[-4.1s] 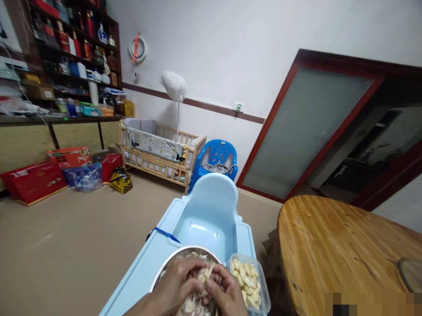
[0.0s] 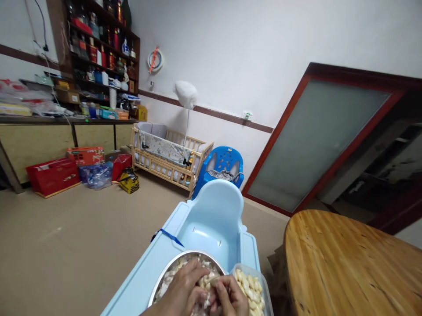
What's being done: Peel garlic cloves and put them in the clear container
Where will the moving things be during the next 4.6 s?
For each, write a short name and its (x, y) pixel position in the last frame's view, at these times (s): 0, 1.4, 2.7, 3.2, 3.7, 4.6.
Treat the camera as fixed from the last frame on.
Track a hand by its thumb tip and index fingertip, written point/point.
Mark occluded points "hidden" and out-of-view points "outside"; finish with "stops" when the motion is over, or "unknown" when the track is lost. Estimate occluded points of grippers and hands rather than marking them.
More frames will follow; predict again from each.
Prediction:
left hand: (194, 287)/(211, 274) (203, 279)/(205, 281) (203, 281)/(208, 285) (198, 284)/(211, 269) (201, 283)/(211, 275) (204, 284)/(210, 290)
right hand: (218, 279)/(214, 289) (210, 291)/(209, 275) (215, 283)/(211, 284) unknown

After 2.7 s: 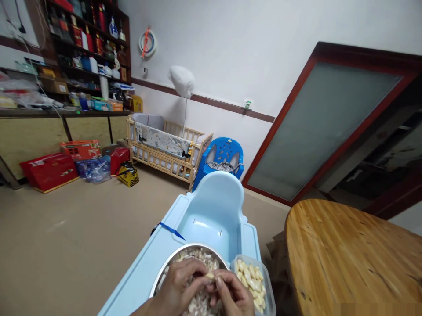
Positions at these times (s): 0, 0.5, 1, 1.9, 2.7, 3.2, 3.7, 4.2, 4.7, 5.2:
garlic clove: (210, 276) (209, 279) (211, 280) (210, 280) (213, 284) (224, 276) (213, 278) (207, 283) (218, 281) (215, 278)
left hand: (204, 275)/(210, 279) (200, 277)/(212, 263) (202, 277)/(212, 269) (205, 278)/(212, 284) (207, 279)/(211, 288) (199, 275)/(205, 286) (203, 281)/(212, 283) (202, 282)/(204, 289) (196, 276)/(202, 284) (205, 279)/(211, 284)

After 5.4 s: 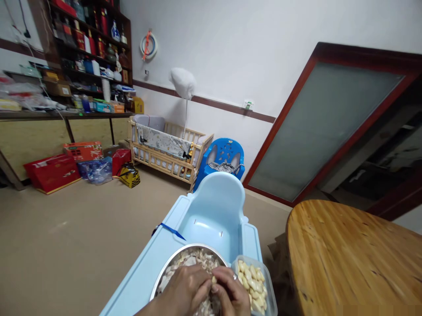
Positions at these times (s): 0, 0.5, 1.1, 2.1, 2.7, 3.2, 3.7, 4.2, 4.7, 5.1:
garlic clove: (214, 280) (211, 280) (223, 275) (214, 282) (226, 275) (222, 274) (217, 275) hidden hidden hidden
left hand: (206, 279)/(211, 289) (202, 275)/(204, 289) (199, 275)/(202, 287) (202, 275)/(205, 286) (210, 288)/(209, 292) (202, 283)/(215, 286) (207, 277)/(211, 291) (199, 277)/(199, 287) (188, 281)/(200, 278) (185, 274)/(194, 277)
right hand: (217, 282)/(213, 273) (210, 288)/(209, 273) (227, 277)/(221, 265) (215, 282)/(213, 278) (229, 277)/(226, 270) (226, 274)/(225, 274) (222, 276)/(221, 281) (268, 280)/(268, 278) (263, 280)/(258, 276) (217, 278)/(208, 275)

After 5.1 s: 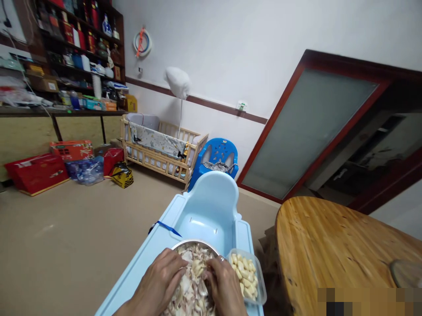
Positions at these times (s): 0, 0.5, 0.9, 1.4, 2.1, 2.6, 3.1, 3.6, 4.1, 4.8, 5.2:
garlic clove: hidden (198, 271) (200, 269) (197, 267) (211, 267) (207, 268) stops
left hand: (183, 266)/(191, 269) (187, 274)/(204, 264) (197, 271)/(210, 261) (190, 271)/(203, 259) (201, 266)/(207, 270) (200, 264)/(205, 273) (201, 267)/(207, 270) (199, 264)/(204, 271) (199, 266)/(206, 270) (198, 269)/(204, 275) (199, 266)/(205, 271)
right hand: (212, 269)/(204, 267) (209, 275)/(200, 277) (200, 278)/(204, 277) (201, 276)/(205, 281) (212, 272)/(215, 269) (208, 270)/(208, 263) (207, 272)/(205, 267) (208, 269)/(206, 266) (207, 270)/(206, 267) (204, 274)/(202, 267) (206, 271)/(205, 266)

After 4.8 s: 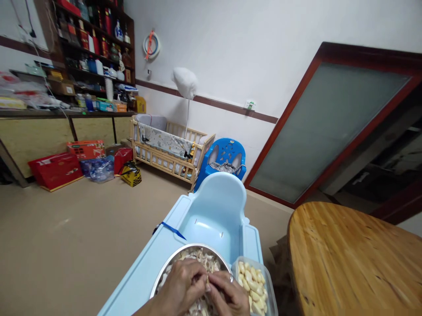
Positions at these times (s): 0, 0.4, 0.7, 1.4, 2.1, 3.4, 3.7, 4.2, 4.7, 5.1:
garlic clove: (208, 279) (210, 277) (221, 272) (210, 277) (215, 282) (209, 286) (209, 282) (210, 278) (224, 271) (216, 274)
left hand: (202, 278)/(208, 285) (203, 275)/(209, 281) (199, 277)/(204, 287) (204, 277)/(210, 284) (199, 275)/(203, 284) (199, 283)/(201, 297) (199, 279)/(201, 293) (202, 277)/(204, 292) (198, 276)/(201, 290) (202, 282)/(211, 287)
right hand: (208, 285)/(206, 276) (210, 281)/(209, 275) (221, 271)/(217, 269) (213, 280)/(207, 274) (218, 281)/(215, 280) (211, 279)/(210, 286) (213, 279)/(206, 274) (212, 281)/(206, 273) (227, 269)/(218, 266) (217, 272)/(216, 271)

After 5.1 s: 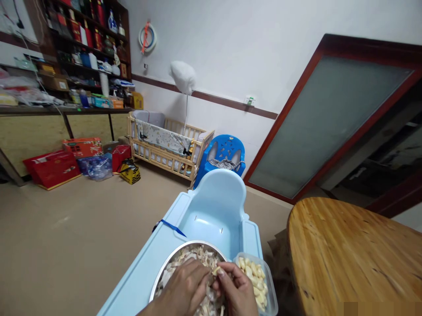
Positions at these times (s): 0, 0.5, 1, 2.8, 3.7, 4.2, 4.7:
garlic clove: (216, 271) (208, 277) (210, 273) hidden hidden hidden hidden
garlic clove: hidden hidden hidden hidden (202, 268) (212, 265) (204, 265)
left hand: (202, 279)/(212, 284) (201, 272)/(203, 286) (202, 280)/(207, 292) (242, 266)/(247, 278) (191, 265)/(198, 270) (212, 268)/(213, 277) (203, 261)/(210, 259)
right hand: (218, 269)/(217, 268) (209, 283)/(207, 279) (215, 277)/(210, 272) (225, 306)/(213, 298) (215, 268)/(204, 270) (219, 266)/(214, 279) (211, 280)/(208, 290)

